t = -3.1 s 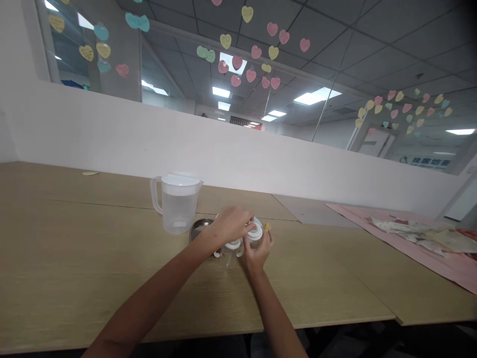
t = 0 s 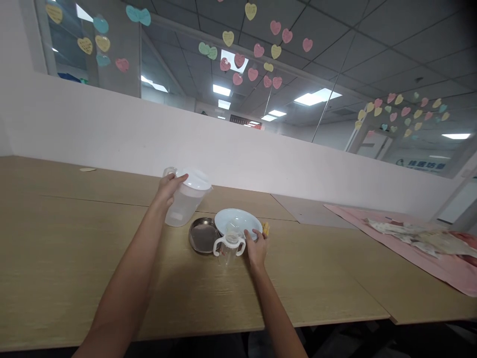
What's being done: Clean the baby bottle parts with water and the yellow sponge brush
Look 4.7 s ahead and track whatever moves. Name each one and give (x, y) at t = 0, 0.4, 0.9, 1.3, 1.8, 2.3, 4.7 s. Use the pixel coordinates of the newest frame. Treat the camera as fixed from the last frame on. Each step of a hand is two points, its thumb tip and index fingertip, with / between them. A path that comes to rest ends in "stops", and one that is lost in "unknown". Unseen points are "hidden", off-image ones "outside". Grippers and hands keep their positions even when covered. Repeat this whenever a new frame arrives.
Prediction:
translucent water pitcher with white lid: (186, 198) (196, 182) (212, 179) (220, 192) (229, 199) (204, 175) hidden
left hand: (190, 176)/(184, 175) (216, 187)/(206, 166) (233, 200)/(231, 173) (233, 200)/(229, 174) (221, 189)/(220, 172) (212, 184)/(220, 170) unknown
right hand: (247, 231)/(253, 231) (249, 230)/(252, 232) (250, 230)/(252, 231) (249, 228)/(251, 228) (243, 229)/(248, 223) (245, 230)/(250, 225) (277, 241)/(285, 234)

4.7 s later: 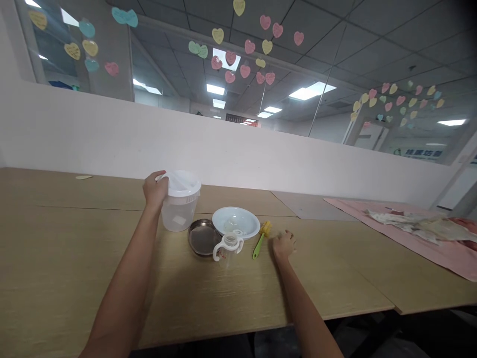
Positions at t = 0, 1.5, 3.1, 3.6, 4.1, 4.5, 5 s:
yellow sponge brush with green handle: (263, 236) (267, 216) stops
right hand: (279, 239)/(286, 231) (268, 234)/(266, 233) stops

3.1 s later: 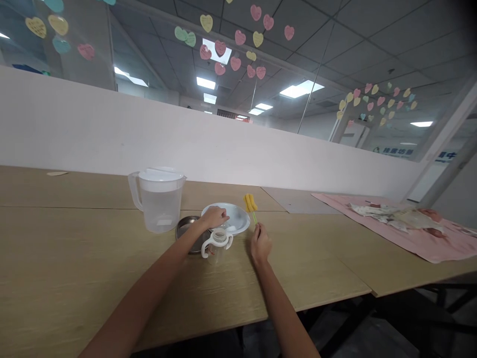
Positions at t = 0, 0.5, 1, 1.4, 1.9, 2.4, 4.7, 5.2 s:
yellow sponge brush with green handle: (253, 209) (251, 209) (251, 208) (250, 208) (250, 209) (261, 208) (242, 212) (243, 211)
bottle straw with white weighted end: hidden hidden (228, 209) (236, 206) (236, 208) (240, 201) (193, 238) (191, 247)

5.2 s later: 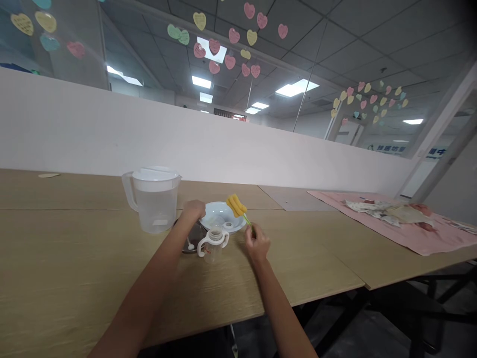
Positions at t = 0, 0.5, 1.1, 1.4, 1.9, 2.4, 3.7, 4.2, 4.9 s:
clear bottle cap: hidden hidden (218, 218) (220, 208) (226, 201) (230, 203) (238, 201) (231, 202) (233, 207)
left hand: (204, 219)/(204, 218) (218, 226)/(221, 220) (216, 228)/(217, 228) (218, 216)/(223, 210) (228, 202)/(230, 195) (226, 203)/(224, 199) (231, 209)/(238, 198) (222, 202)/(232, 200) (232, 196)/(228, 205)

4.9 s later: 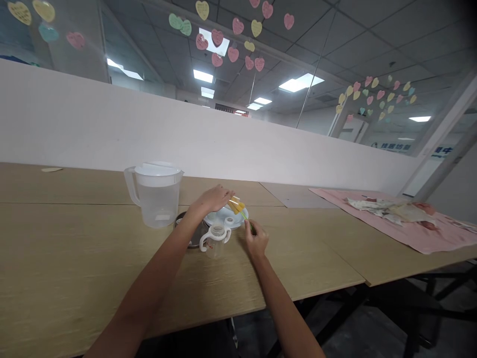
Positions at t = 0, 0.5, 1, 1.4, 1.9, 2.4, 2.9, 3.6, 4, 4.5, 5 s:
clear bottle cap: (235, 203) (239, 197) (238, 197) (236, 199) (236, 197) (239, 197) (230, 200) (233, 197) (224, 194) (194, 212) (193, 215)
left hand: (234, 192)/(229, 201) (242, 193)/(230, 206) (237, 188)/(230, 202) (240, 184)/(240, 195) (240, 183)/(236, 198) (237, 184)/(233, 199) (239, 187)/(230, 201) (238, 189)/(229, 205) (228, 198)/(219, 196) (196, 215)/(199, 202) (197, 217)/(199, 206)

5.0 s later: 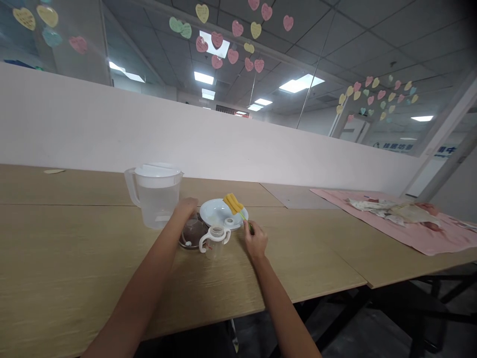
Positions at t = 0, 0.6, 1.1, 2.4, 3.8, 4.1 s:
yellow sponge brush with green handle: (236, 207) (237, 206) (239, 206) (241, 206) (247, 208) (244, 209)
clear silicone bottle nipple: hidden (216, 214) (226, 194) (231, 192) (235, 197) (232, 199)
left hand: (197, 217)/(199, 207) (216, 216)/(216, 217) (224, 201)/(228, 191) (234, 191)/(235, 191) (241, 191)/(242, 196) (239, 195)/(240, 198)

